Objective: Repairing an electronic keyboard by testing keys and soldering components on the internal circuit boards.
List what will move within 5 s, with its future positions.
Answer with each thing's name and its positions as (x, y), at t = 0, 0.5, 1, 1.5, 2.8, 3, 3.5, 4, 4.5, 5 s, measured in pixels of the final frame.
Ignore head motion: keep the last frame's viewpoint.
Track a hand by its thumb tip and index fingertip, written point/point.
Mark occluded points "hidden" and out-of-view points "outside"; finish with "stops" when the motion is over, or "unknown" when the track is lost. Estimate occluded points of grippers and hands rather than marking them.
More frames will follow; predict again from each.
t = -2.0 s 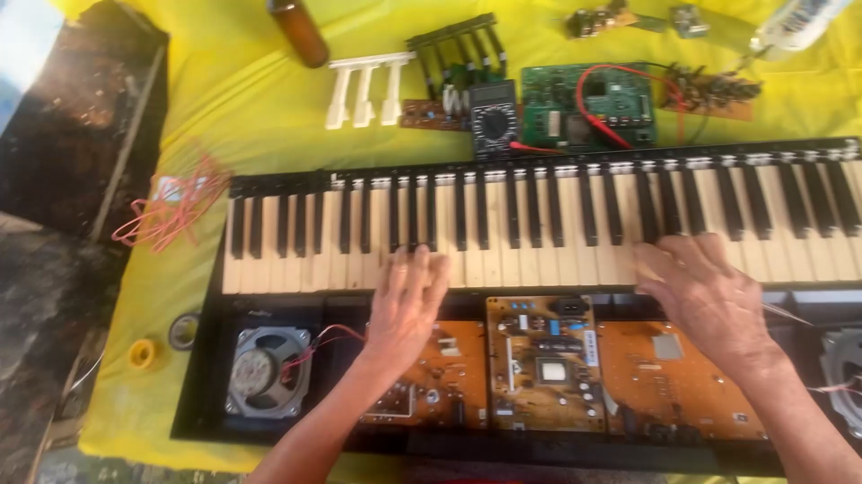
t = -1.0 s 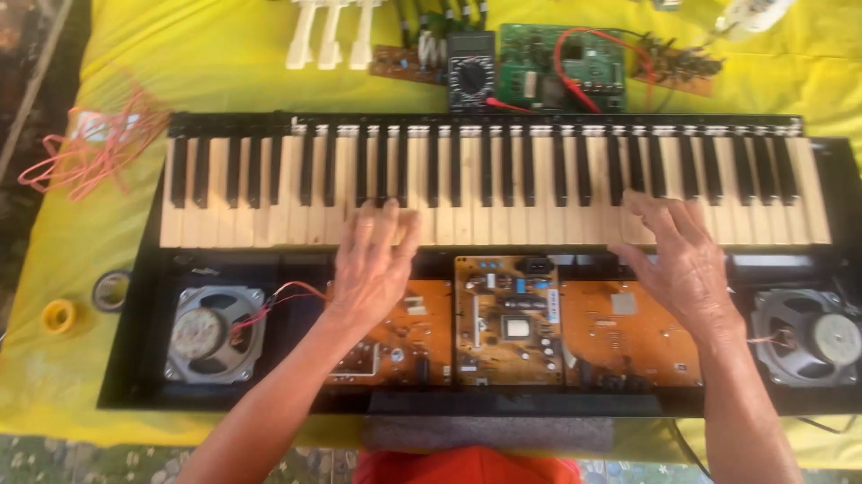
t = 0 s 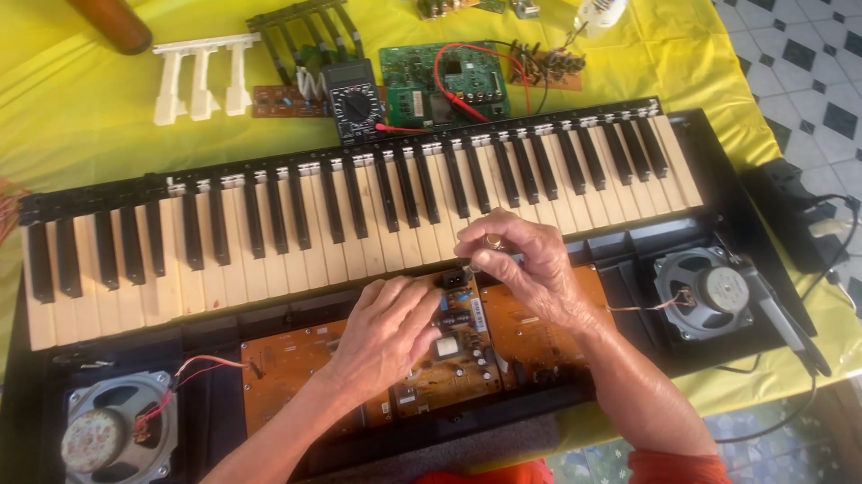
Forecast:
clear-handled tester screwdriver: (490, 246) (579, 306) (653, 326) (544, 278) (522, 287) (513, 287) (507, 270) (492, 287) (498, 278) (510, 286)
left hand: (439, 327)/(440, 298) (456, 362)/(463, 303) (476, 391)/(476, 326) (491, 298)/(495, 272) (504, 292)/(499, 291) (500, 284)/(482, 293) (496, 285)/(475, 285) (500, 295)/(478, 291) (487, 289)/(478, 289) (485, 281)/(475, 286)
right hand: (475, 253)/(458, 238) (571, 322)/(554, 298) (681, 348)/(680, 326) (520, 284)/(525, 266) (501, 288)/(512, 267) (496, 287)/(494, 271) (498, 277)/(510, 262) (493, 278)/(493, 258) (499, 277)/(493, 260) (508, 279)/(509, 269)

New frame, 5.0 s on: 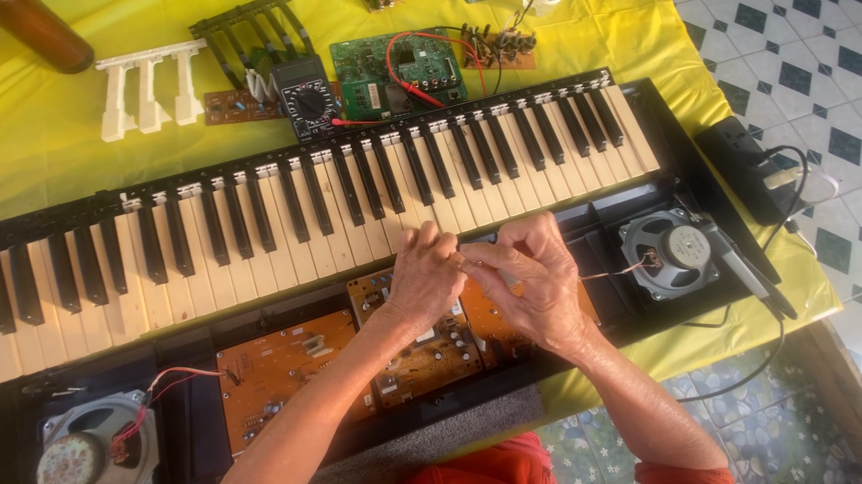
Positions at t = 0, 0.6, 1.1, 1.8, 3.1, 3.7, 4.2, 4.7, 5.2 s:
clear-handled tester screwdriver: (474, 265) (566, 265) (598, 271) (544, 256) (575, 255) (615, 253) (605, 234) (594, 232) (614, 220)
left hand: (459, 267)/(449, 272) (454, 270)/(449, 270) (447, 263)/(454, 264) (446, 276)/(456, 274) (502, 263)/(509, 262) (528, 381)/(521, 288) (519, 363)/(525, 284) (560, 247)/(573, 224) (592, 246)/(596, 245)
right hand: (472, 259)/(472, 249) (585, 275)/(589, 267) (624, 261)/(636, 254) (544, 256)/(552, 252) (581, 258)/(595, 240) (640, 259)/(648, 241) (609, 231)/(623, 219) (607, 227)/(606, 212) (619, 219)/(612, 203)

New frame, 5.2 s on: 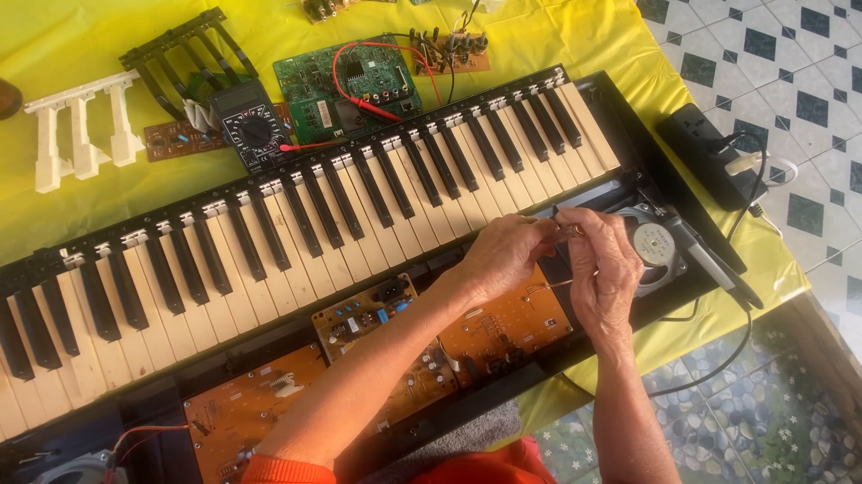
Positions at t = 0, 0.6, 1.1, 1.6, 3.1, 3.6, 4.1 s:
clear-handled tester screwdriver: (566, 233) (578, 234) (571, 236) hidden (550, 233) (554, 233) (644, 270)
left hand: (554, 250)/(558, 249) (572, 255)/(557, 247) (566, 251)/(572, 237) (555, 241)/(559, 237) (527, 250)/(530, 249) (526, 251)/(530, 248) (538, 229)/(523, 238)
right hand: (569, 232)/(563, 214) (570, 229)/(591, 237) (588, 229)/(579, 246) unknown

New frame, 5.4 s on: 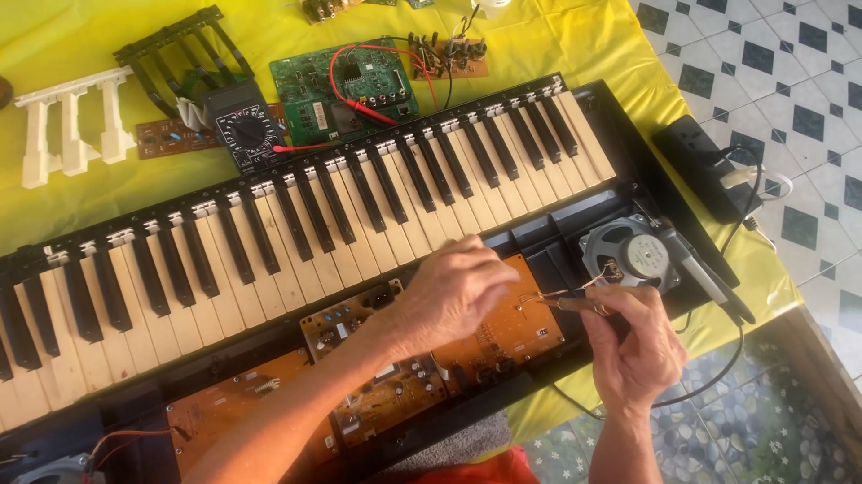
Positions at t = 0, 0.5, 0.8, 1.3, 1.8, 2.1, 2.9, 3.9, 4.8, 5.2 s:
clear-handled tester screwdriver: (574, 304) (562, 308) (561, 305) (554, 309) (558, 301) (569, 292) (561, 290) (561, 301) (561, 299) (569, 297)
left hand: (505, 288)/(514, 282) (538, 316)/(555, 297) (543, 314)/(553, 308) (544, 314)/(544, 311) (545, 310)/(546, 313) (548, 310)/(544, 308) (551, 295)/(560, 279) (544, 313)/(535, 301) (522, 315)/(516, 304) (513, 308)/(516, 307)
right hand: (587, 303)/(598, 293) (562, 310)/(574, 297) (556, 304)/(569, 296) (553, 310)/(564, 300) (553, 303)/(569, 288) (562, 293)/(581, 270) (565, 278)/(572, 268) (548, 295)/(565, 280) (561, 299)/(588, 284) (558, 290)/(593, 276)

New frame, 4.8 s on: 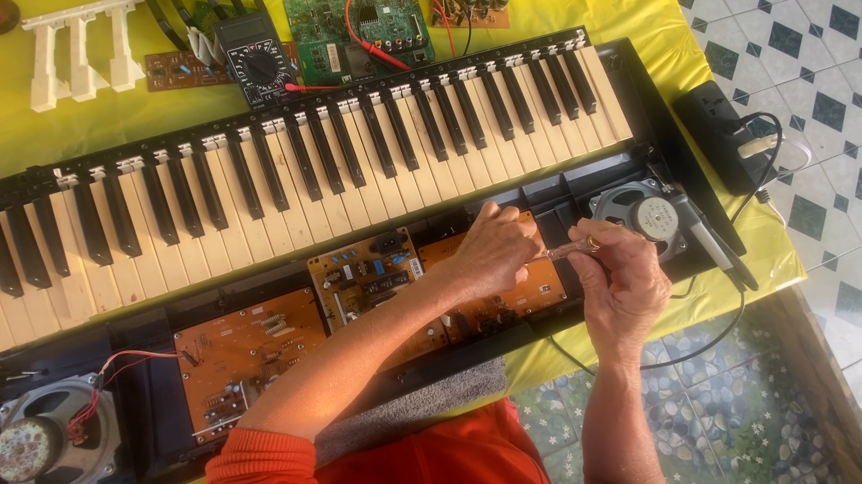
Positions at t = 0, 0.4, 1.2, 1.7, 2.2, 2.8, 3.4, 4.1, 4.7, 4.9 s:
clear-handled tester screwdriver: (566, 249) (574, 248) (557, 259) (623, 282) (568, 273) (524, 299) (496, 291) (487, 286) (489, 276) (493, 273)
left hand: (523, 275)/(519, 263) (514, 267)/(518, 267) (520, 262)/(530, 260) (534, 243)/(518, 253) (462, 228)/(444, 231) (450, 270)/(472, 277) (440, 294)/(458, 294) (468, 292)/(477, 286) (489, 282)/(472, 281) (483, 278)/(465, 282)
right hand: (566, 249)/(594, 235) (563, 240)/(599, 227) (561, 252)/(571, 250) (665, 283)/(671, 280) (608, 288)/(582, 258) (537, 306)/(549, 290) (498, 297)/(508, 279) (500, 290)/(494, 266) (486, 276)/(487, 251) (480, 278)/(511, 250)

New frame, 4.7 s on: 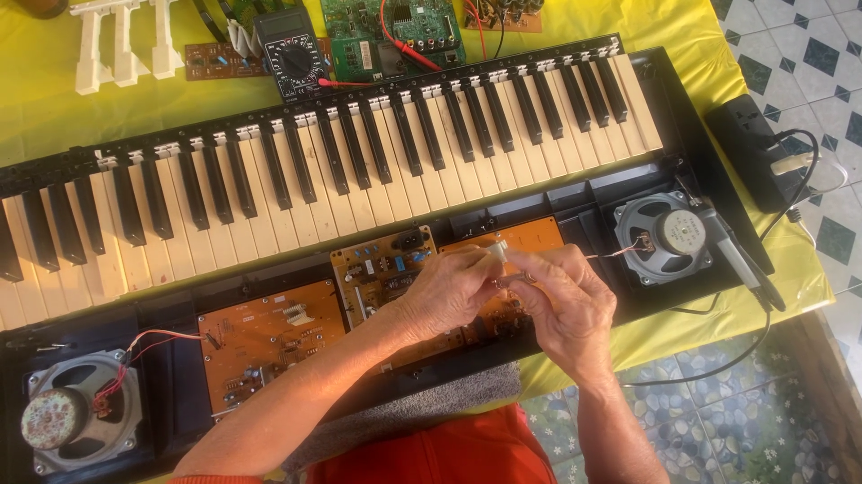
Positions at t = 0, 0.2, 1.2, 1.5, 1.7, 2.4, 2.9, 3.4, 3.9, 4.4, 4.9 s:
clear-handled tester screwdriver: (512, 278) (516, 275) (499, 279) (502, 282) (501, 282) (501, 268) (504, 282) (502, 283) (528, 287) (582, 282) (551, 327)
left hand: (508, 285)/(491, 283) (502, 280)/(484, 284) (496, 288)/(483, 289) (494, 290)/(478, 292) (495, 290)/(476, 290) (483, 290)/(470, 292) (485, 286)/(480, 290) (489, 291)/(497, 284) (477, 286)/(458, 293) (479, 224)/(465, 231) (478, 341)/(471, 335)
right hand: (509, 278)/(512, 253) (502, 280)/(536, 254) (490, 283)/(492, 256) (488, 287)/(490, 262) (492, 284)/(499, 262) (484, 272)/(512, 248) (490, 283)/(521, 270) (518, 273)/(514, 267) (549, 289)/(558, 275) (605, 280)/(618, 271) (564, 331)/(573, 324)

